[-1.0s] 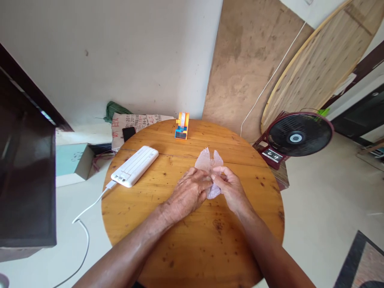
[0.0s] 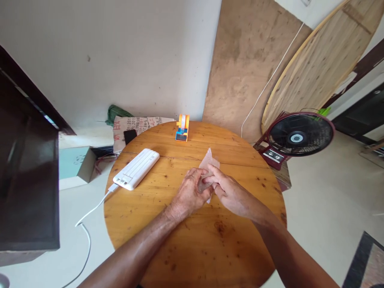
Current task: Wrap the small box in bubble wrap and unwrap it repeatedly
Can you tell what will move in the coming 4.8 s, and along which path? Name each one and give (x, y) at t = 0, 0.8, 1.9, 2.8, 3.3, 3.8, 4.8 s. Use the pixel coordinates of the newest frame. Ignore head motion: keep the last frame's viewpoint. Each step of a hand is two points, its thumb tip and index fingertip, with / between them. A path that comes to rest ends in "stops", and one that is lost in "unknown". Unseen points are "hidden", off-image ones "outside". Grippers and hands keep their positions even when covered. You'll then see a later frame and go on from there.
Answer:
pink bubble wrap sheet: (209, 167) (212, 175) (214, 174) (212, 172) (210, 170) (210, 168) (210, 183)
left hand: (211, 188)/(211, 177) (204, 192)/(212, 175) (206, 192)/(215, 187) (210, 197)/(215, 185) (210, 193)/(216, 180) (210, 191)/(216, 183) (206, 185)/(200, 165)
right hand: (215, 188)/(204, 165) (223, 171)/(215, 171) (225, 166)/(224, 165) (211, 169)/(211, 168) (210, 166)/(211, 167) (211, 166)/(211, 166) (215, 184)/(212, 183)

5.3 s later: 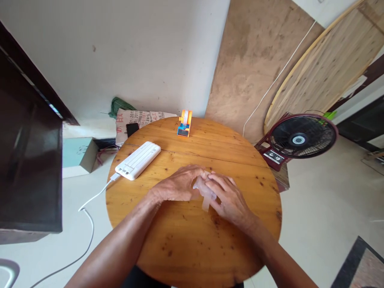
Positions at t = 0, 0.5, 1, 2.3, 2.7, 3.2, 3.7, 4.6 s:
pink bubble wrap sheet: (205, 190) (207, 175) (206, 175) (204, 181) stops
left hand: (200, 191)/(209, 181) (202, 187)/(209, 169) (210, 181)/(206, 170) (211, 173)/(206, 170) (209, 175)/(204, 160) (210, 173)/(206, 162) (209, 172)/(207, 166) (209, 173)/(207, 166)
right hand: (211, 194)/(203, 182) (211, 182)/(207, 173) (212, 173)/(207, 170) (210, 175)/(211, 181) (212, 171)/(207, 169) (211, 175)/(204, 173) (214, 179)/(209, 176) (214, 182)/(207, 179)

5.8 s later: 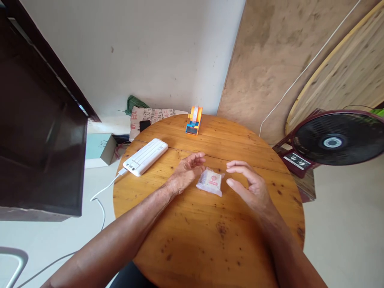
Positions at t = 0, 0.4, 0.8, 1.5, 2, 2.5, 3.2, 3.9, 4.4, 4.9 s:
pink bubble wrap sheet: (210, 182) (210, 182) (211, 183) (222, 184) (224, 185) (227, 192) (210, 181) (214, 181) (214, 177) (210, 169)
left hand: (208, 169)/(206, 157) (207, 171)/(205, 160) (213, 181)/(211, 162) (219, 195)/(216, 162) (222, 185)/(222, 179) (224, 184)/(226, 189) (216, 176)/(212, 167) (215, 181)/(210, 156) (205, 170)/(202, 165) (185, 160)/(186, 163)
right hand: (227, 181)/(224, 174) (222, 181)/(219, 178) (218, 180)/(215, 180) (239, 165)/(231, 166) (242, 159)/(236, 161) (258, 158)/(249, 158) (229, 155)/(229, 163) (222, 169)/(221, 171) (229, 165)/(233, 174) (234, 166)/(233, 172)

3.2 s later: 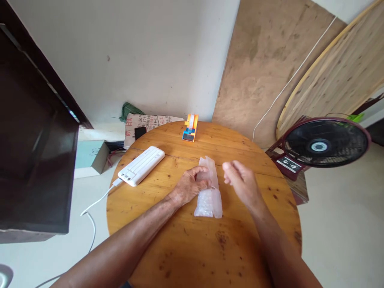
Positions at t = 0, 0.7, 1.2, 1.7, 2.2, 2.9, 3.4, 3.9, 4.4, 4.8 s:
pink bubble wrap sheet: (208, 189) (211, 189) (211, 184) (207, 177) (209, 178) (212, 176) (205, 193) (205, 193) (205, 197) (204, 197)
left hand: (214, 184)/(209, 175) (212, 188)/(207, 164) (202, 178)/(199, 172) (182, 168)/(183, 171) (188, 166)/(191, 160) (201, 194)/(203, 201) (199, 267)/(212, 275) (215, 230)/(224, 234) (226, 232)/(225, 234) (228, 230)/(228, 230)
right hand: (225, 163)/(225, 170) (219, 177)/(218, 178) (225, 172)/(229, 180) (230, 172)/(229, 178) (230, 173)/(234, 169) (229, 173)/(230, 173) (232, 172)/(232, 167) (233, 170)/(236, 162) (235, 170)/(234, 164) (236, 173)/(235, 165)

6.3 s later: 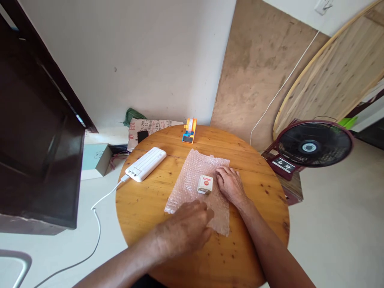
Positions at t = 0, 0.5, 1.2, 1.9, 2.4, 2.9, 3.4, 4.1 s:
small white box with red logo: (205, 185) (205, 185) (205, 185) (206, 184) (233, 181) (258, 179) stops
left hand: (209, 227)/(208, 225) (203, 196)/(200, 183) (206, 200)/(199, 165) (207, 206)/(200, 167) (211, 211)/(206, 178) unknown
right hand: (219, 175)/(215, 172) (220, 175)/(217, 171) (223, 175)/(219, 173) (212, 190)/(207, 180) unknown

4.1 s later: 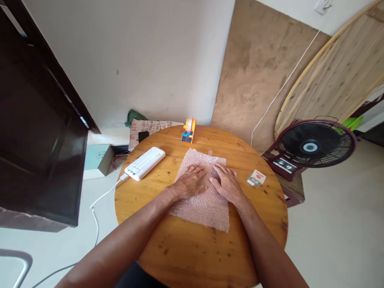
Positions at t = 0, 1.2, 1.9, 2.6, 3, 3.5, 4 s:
left hand: (207, 186)/(208, 171) (208, 188)/(206, 170) (203, 178)/(195, 162) (212, 202)/(212, 175) (210, 202)/(212, 176) stops
right hand: (212, 177)/(213, 166) (214, 174)/(214, 164) (214, 174)/(216, 162) (216, 171)/(215, 162) (219, 170)/(218, 162) (220, 169)/(219, 163) (231, 164)/(229, 158)

